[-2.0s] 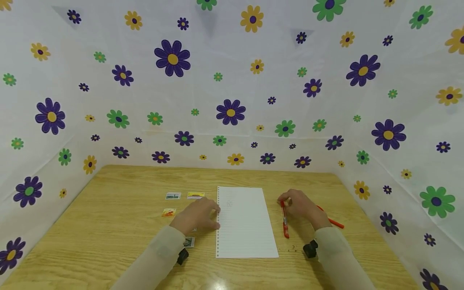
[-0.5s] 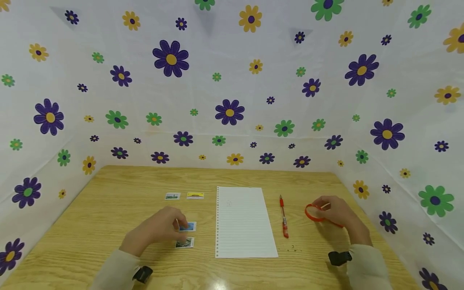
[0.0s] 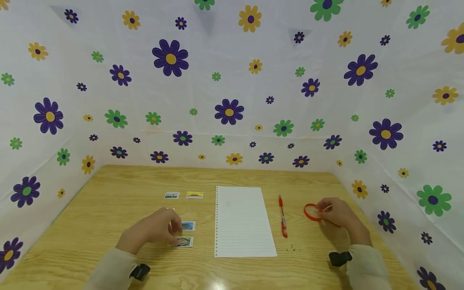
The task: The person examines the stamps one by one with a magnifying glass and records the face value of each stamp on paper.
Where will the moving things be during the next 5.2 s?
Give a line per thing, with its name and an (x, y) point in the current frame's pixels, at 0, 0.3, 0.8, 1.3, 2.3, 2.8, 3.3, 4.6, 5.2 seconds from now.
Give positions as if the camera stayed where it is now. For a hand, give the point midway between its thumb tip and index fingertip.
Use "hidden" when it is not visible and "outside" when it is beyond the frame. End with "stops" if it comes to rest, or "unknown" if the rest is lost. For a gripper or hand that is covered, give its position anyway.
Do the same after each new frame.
red magnifying glass: (322, 217) (322, 217) (322, 216) (322, 217) (311, 210) (293, 209) (275, 209) (228, 224) (215, 230)
right hand: (316, 210) (318, 210) (321, 215) (322, 216) (309, 209) (293, 209) (276, 208) (231, 222) (218, 228)

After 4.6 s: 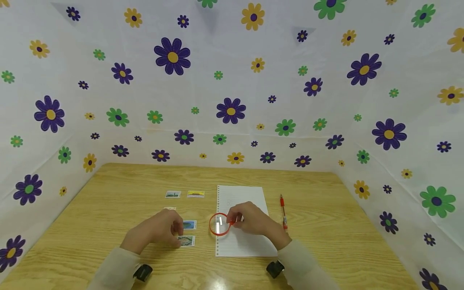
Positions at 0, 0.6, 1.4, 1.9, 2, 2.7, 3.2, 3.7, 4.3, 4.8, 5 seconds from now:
red magnifying glass: (230, 223) (217, 229) (207, 234) (207, 234) (207, 235) (207, 234) (217, 231) (249, 217) (284, 208) (304, 206) (308, 207)
right hand: (232, 222) (219, 227) (211, 233) (211, 233) (211, 233) (211, 233) (221, 229) (251, 217) (285, 208) (303, 206) (307, 206)

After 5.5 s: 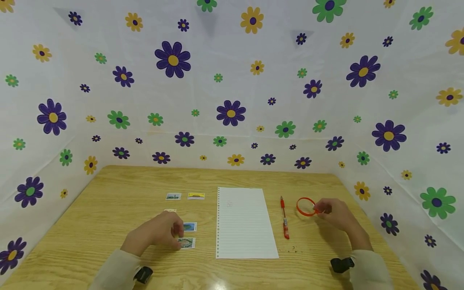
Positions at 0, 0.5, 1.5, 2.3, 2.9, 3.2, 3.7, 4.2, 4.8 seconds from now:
red magnifying glass: (315, 211) (318, 214) (321, 217) stops
left hand: (184, 241) (184, 241) (184, 241) (184, 241) (190, 227) (201, 216) (214, 215) (219, 215) (221, 217)
right hand: (314, 210) (317, 213) (320, 216) (320, 216) (311, 208) (300, 206) (288, 207) (283, 206) (281, 206)

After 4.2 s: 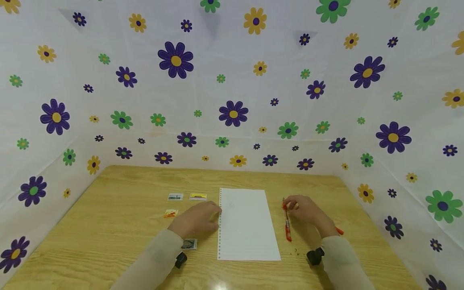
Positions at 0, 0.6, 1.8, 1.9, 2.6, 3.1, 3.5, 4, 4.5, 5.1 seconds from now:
red pen: (286, 220) (286, 221) (282, 220) (282, 219) (279, 200) (281, 189) (278, 191) (274, 197) (265, 196) (263, 196)
right hand: (285, 208) (283, 208) (283, 209) (283, 207) (281, 198) (277, 196) (269, 198) (260, 198) (252, 199) (250, 199)

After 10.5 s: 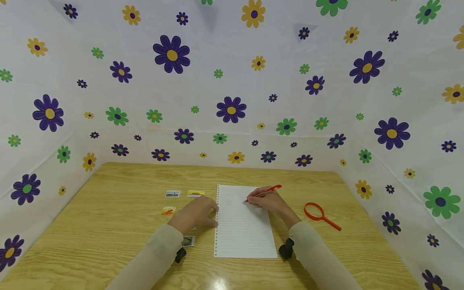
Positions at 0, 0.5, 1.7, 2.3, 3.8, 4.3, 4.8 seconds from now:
red pen: (262, 193) (262, 193) (262, 194) (263, 192) (294, 221) (289, 226) (294, 229)
right hand: (249, 198) (249, 197) (249, 197) (249, 195) (289, 207) stops

